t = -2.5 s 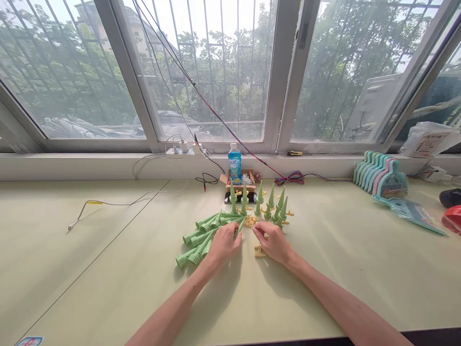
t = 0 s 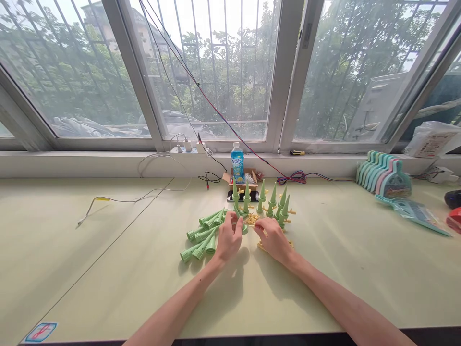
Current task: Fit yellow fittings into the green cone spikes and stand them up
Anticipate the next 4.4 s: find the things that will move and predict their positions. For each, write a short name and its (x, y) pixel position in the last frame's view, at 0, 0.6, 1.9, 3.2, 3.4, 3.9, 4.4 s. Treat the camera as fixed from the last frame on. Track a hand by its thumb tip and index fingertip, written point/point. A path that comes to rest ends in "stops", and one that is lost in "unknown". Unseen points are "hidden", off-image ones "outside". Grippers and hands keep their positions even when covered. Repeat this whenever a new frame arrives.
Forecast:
green cone spike: (242, 223) (244, 227) (246, 227) (247, 231) stops
left hand: (244, 218)/(240, 222) (246, 217)/(239, 223) (248, 220)/(242, 226) (251, 224)/(248, 229) (251, 225)/(248, 231) stops
right hand: (256, 227)/(255, 231) (257, 226)/(255, 229) (256, 227)/(253, 231) (255, 228)/(253, 231) (255, 227)/(254, 232) (257, 227)/(256, 235) (257, 227)/(263, 239)

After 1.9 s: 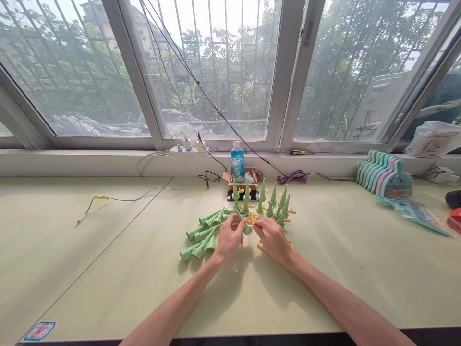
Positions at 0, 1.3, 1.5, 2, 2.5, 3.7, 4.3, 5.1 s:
left hand: (248, 219)/(242, 225) (251, 223)/(248, 228) (251, 224)/(248, 230) (252, 225)/(250, 230) (251, 228)/(250, 231) (254, 229)/(255, 227) (238, 216)/(243, 214) (252, 225)/(251, 222)
right hand: (255, 226)/(253, 230) (255, 227)/(253, 231) (255, 227)/(254, 232) (257, 226)/(256, 234) (257, 226)/(263, 239) (257, 226)/(260, 237) (261, 222)/(259, 229) (260, 225)/(261, 234)

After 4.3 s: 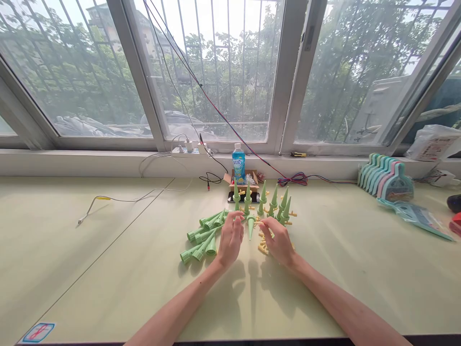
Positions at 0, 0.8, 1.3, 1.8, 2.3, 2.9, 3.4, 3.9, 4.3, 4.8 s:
left hand: (239, 218)/(244, 216) (253, 227)/(252, 224) (244, 220)/(247, 218) (245, 217)/(250, 226) (249, 223)/(252, 225) (253, 230)/(255, 223) (248, 225)/(247, 215) (249, 220)/(250, 227) (250, 223)/(250, 223) (253, 228)/(250, 220)

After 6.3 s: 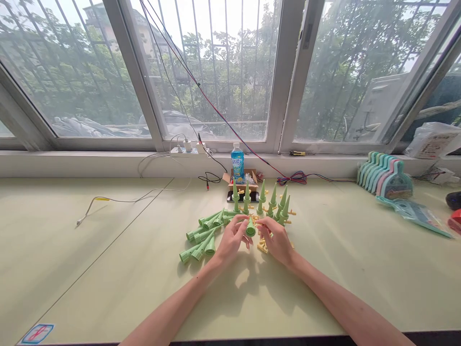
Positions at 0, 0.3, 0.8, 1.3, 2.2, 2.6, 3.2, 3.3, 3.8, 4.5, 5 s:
left hand: (249, 221)/(251, 220) (251, 224)/(249, 215) (251, 224)/(248, 216) (249, 220)/(250, 223) (255, 230)/(252, 224) (252, 226)/(246, 215) (249, 219)/(249, 223) (249, 220)/(249, 222) (255, 230)/(251, 217) (246, 217)/(249, 223) (252, 222)/(250, 223)
right hand: (260, 225)/(256, 228) (260, 224)/(260, 232) (261, 224)/(261, 233) (260, 225)/(255, 229) (260, 226)/(264, 238) (261, 225)/(259, 232) (259, 227)/(255, 231) (259, 227)/(256, 231) (261, 225)/(265, 237) (261, 224)/(257, 229) (260, 225)/(259, 232)

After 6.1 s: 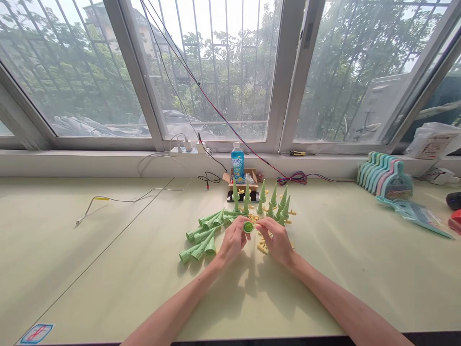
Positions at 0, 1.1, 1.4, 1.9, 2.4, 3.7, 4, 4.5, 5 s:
left hand: (245, 218)/(252, 223) (256, 232)/(252, 217) (255, 229)/(248, 212) (247, 219)/(251, 226) (251, 222)/(251, 222) (249, 219)/(252, 224) (250, 221)/(251, 223) (256, 230)/(248, 214) (242, 215)/(246, 223)
right hand: (260, 225)/(256, 230) (260, 225)/(266, 238) (260, 224)/(261, 234) (259, 225)/(257, 231) (260, 225)/(258, 230) (259, 226)/(255, 228) (259, 225)/(257, 230) (260, 223)/(265, 235) (263, 223)/(259, 229)

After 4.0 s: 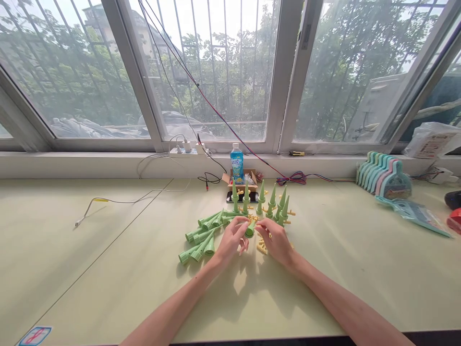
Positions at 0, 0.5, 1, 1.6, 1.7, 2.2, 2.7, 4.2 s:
left hand: (249, 222)/(250, 224) (255, 230)/(248, 214) (241, 216)/(245, 223) (250, 222)/(250, 224) (251, 223)/(250, 223) (256, 232)/(251, 220) (255, 233)/(251, 220) (253, 228)/(248, 218)
right hand: (258, 226)/(256, 231) (260, 224)/(264, 235) (262, 223)/(259, 230) (260, 226)/(257, 229) (259, 225)/(258, 231) (260, 224)/(265, 236) (260, 225)/(265, 237) (257, 227)/(256, 233)

